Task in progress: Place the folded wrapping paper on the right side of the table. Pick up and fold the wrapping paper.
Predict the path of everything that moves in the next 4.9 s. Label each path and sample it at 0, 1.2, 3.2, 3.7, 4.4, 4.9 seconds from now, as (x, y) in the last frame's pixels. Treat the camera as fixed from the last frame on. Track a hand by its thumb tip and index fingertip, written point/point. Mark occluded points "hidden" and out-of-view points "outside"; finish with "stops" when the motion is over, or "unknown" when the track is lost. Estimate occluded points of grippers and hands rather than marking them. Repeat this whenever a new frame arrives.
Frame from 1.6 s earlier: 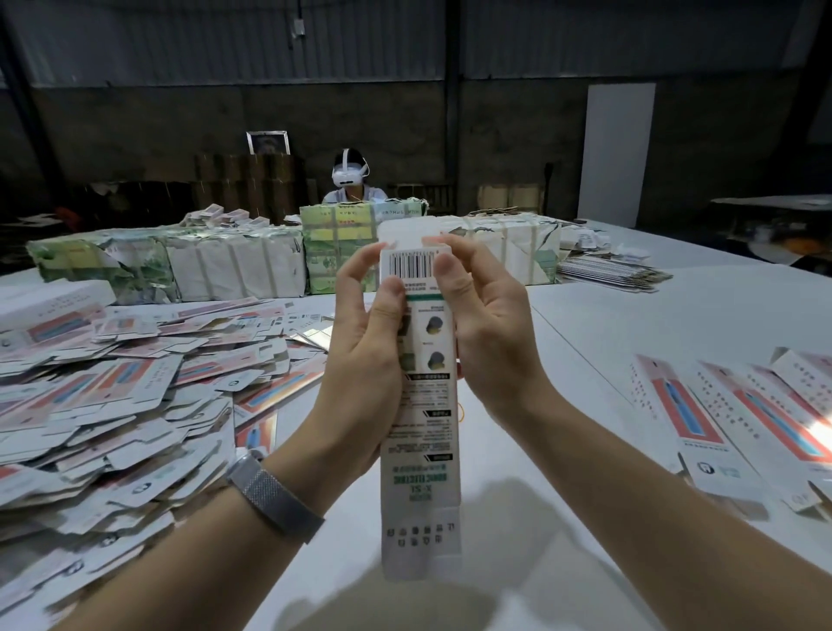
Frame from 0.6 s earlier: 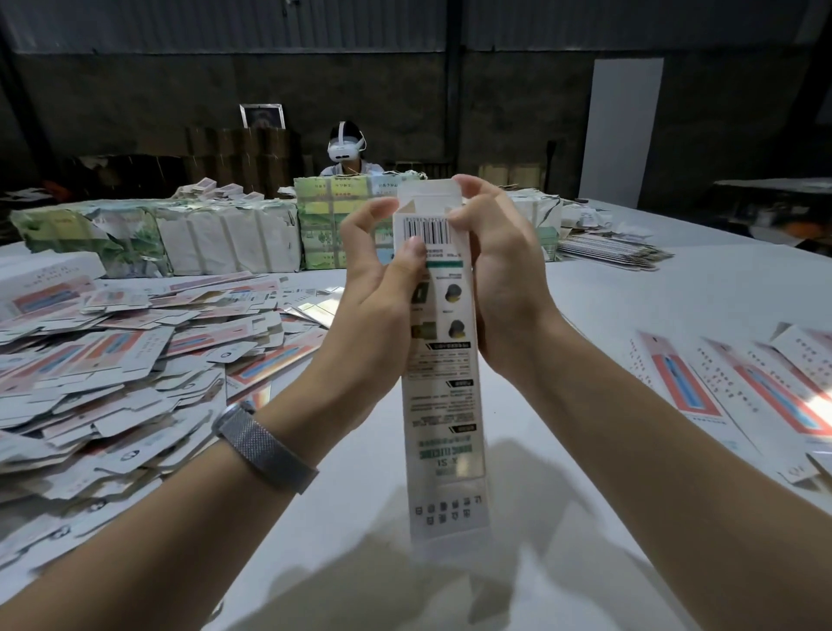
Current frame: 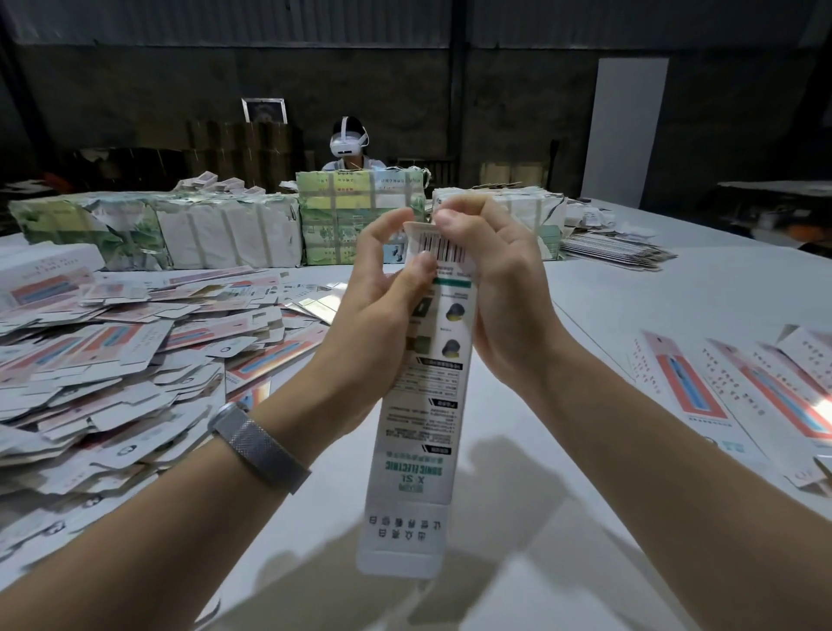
white printed toothbrush carton: (424, 390) (405, 384) (822, 442) (778, 406) stops
left hand: (419, 253)/(417, 209) (432, 264)/(419, 197) unknown
right hand: (437, 223)/(437, 231) (450, 225)/(409, 213) (742, 364)/(753, 342) (362, 296)/(372, 305) (298, 320)/(297, 328) (338, 303)/(338, 316)

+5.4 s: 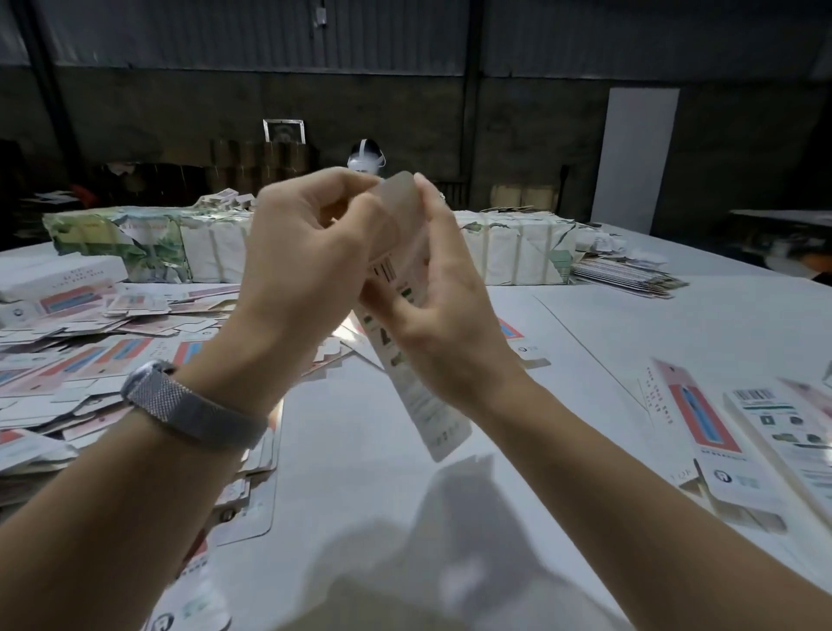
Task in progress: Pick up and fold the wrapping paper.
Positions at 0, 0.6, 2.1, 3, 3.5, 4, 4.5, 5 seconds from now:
white printed toothbrush carton: (406, 325) (453, 336) (404, 366) (393, 389) (412, 373) (425, 381) (423, 387) (421, 391)
left hand: (378, 200)/(404, 203) (443, 232)/(454, 196) (427, 291)/(419, 253) (396, 261)/(463, 308) (387, 242)/(388, 207) (387, 237)/(411, 228) (408, 241)/(411, 207) (422, 251)/(436, 260)
right hand: (350, 273)/(408, 188) (402, 203)/(395, 187) (429, 251)/(430, 206) (416, 268)/(451, 287) (426, 224)/(436, 202) (431, 241)/(416, 239) (443, 254)/(434, 206) (457, 265)/(445, 231)

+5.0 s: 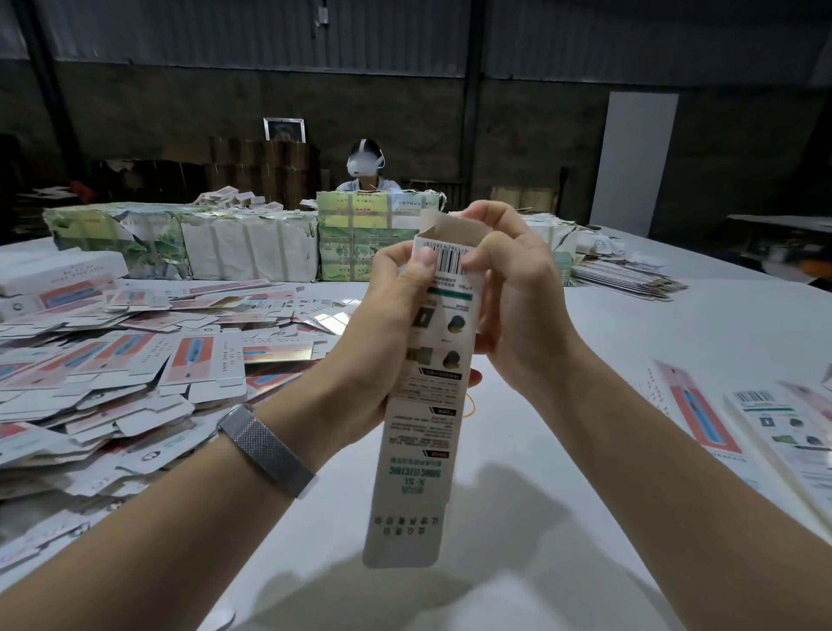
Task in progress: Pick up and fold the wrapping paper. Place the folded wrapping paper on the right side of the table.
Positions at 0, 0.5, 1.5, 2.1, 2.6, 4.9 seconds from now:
white printed toothbrush carton: (426, 390) (428, 395) (419, 400) (406, 396) (409, 407) outside
left hand: (428, 251)/(442, 260) (427, 259)/(437, 257) (426, 267)/(423, 231) (425, 269)/(418, 221) (447, 287)/(438, 229) unknown
right hand: (463, 264)/(452, 231) (440, 250)/(433, 224) (448, 243)/(422, 249) (441, 251)/(422, 247) (457, 265)/(449, 274) (663, 286)/(667, 298)

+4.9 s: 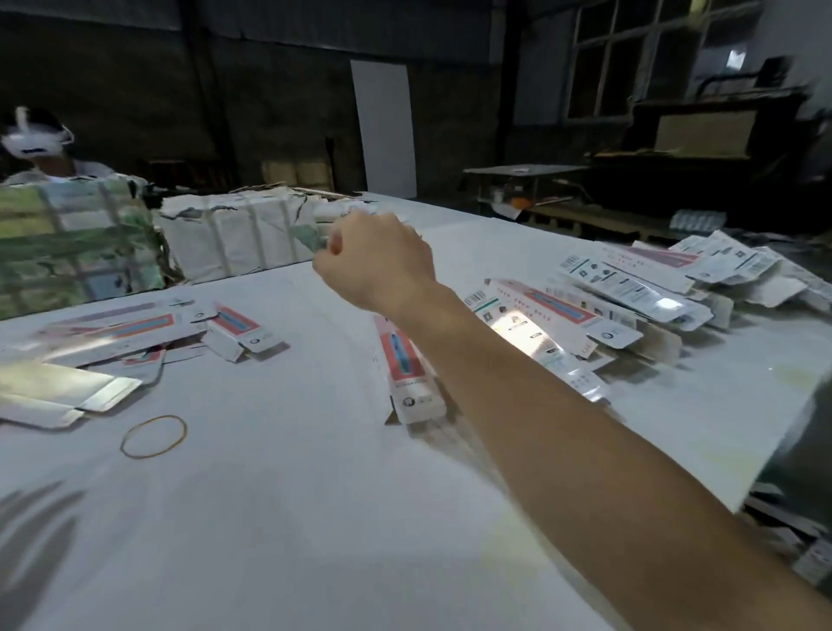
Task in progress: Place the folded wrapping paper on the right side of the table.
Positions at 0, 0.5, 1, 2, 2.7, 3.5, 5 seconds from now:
white printed toothbrush carton: hidden hidden outside outside outside outside (26, 441)
right hand: (319, 250)/(328, 260) outside outside outside outside outside/(1, 312) outside

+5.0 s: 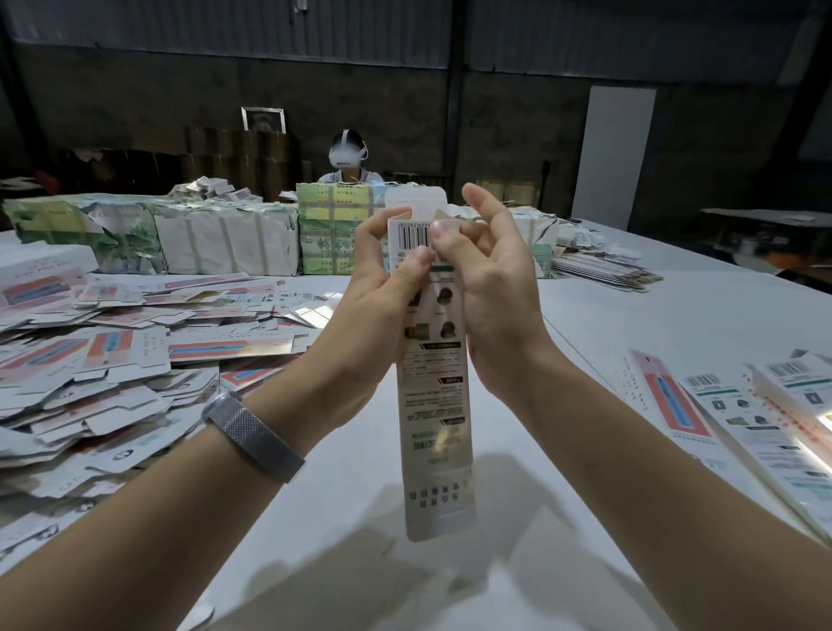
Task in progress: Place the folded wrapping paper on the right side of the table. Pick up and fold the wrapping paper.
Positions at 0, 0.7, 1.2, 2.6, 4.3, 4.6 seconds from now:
white printed toothbrush carton: (430, 371) (411, 397) (416, 401) (385, 406) (730, 404) (730, 404)
left hand: (424, 248)/(420, 213) (421, 268)/(406, 211) (430, 275)/(421, 232) (420, 266)/(412, 204) unknown
right hand: (435, 228)/(453, 192) (449, 235)/(438, 217) (435, 242)/(405, 239) (433, 235)/(398, 235) (605, 293)/(599, 293) (362, 274)/(367, 292)

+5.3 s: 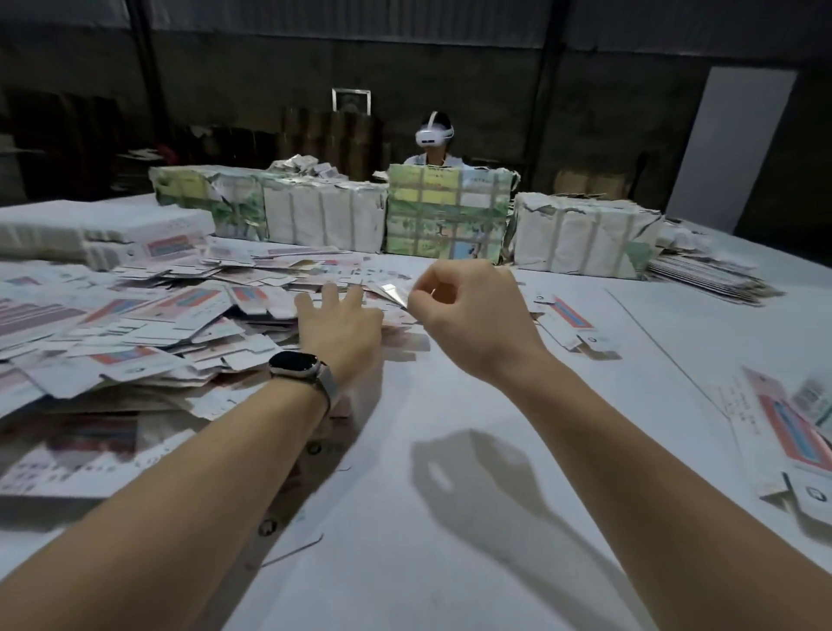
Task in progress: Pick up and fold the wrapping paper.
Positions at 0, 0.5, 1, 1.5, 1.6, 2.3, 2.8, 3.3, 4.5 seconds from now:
white printed toothbrush carton: hidden (522, 280) (521, 324) (527, 331) (523, 330) (500, 328) (509, 353) (514, 349) (522, 361)
left hand: (364, 329)/(373, 322) (500, 221)/(531, 204) (518, 205)/(591, 234) (541, 211)/(518, 214) (537, 226)/(517, 218) (490, 217)/(556, 266) (537, 233)/(566, 263) (544, 234)/(531, 220) (522, 252)/(522, 222)
right hand: (413, 293)/(412, 307) (539, 187)/(555, 144) (540, 212)/(534, 158) (555, 208)/(559, 137) (552, 212)/(552, 145) (527, 210)/(520, 209) (515, 220)/(551, 237) (533, 213)/(529, 187) (549, 250)/(542, 237)

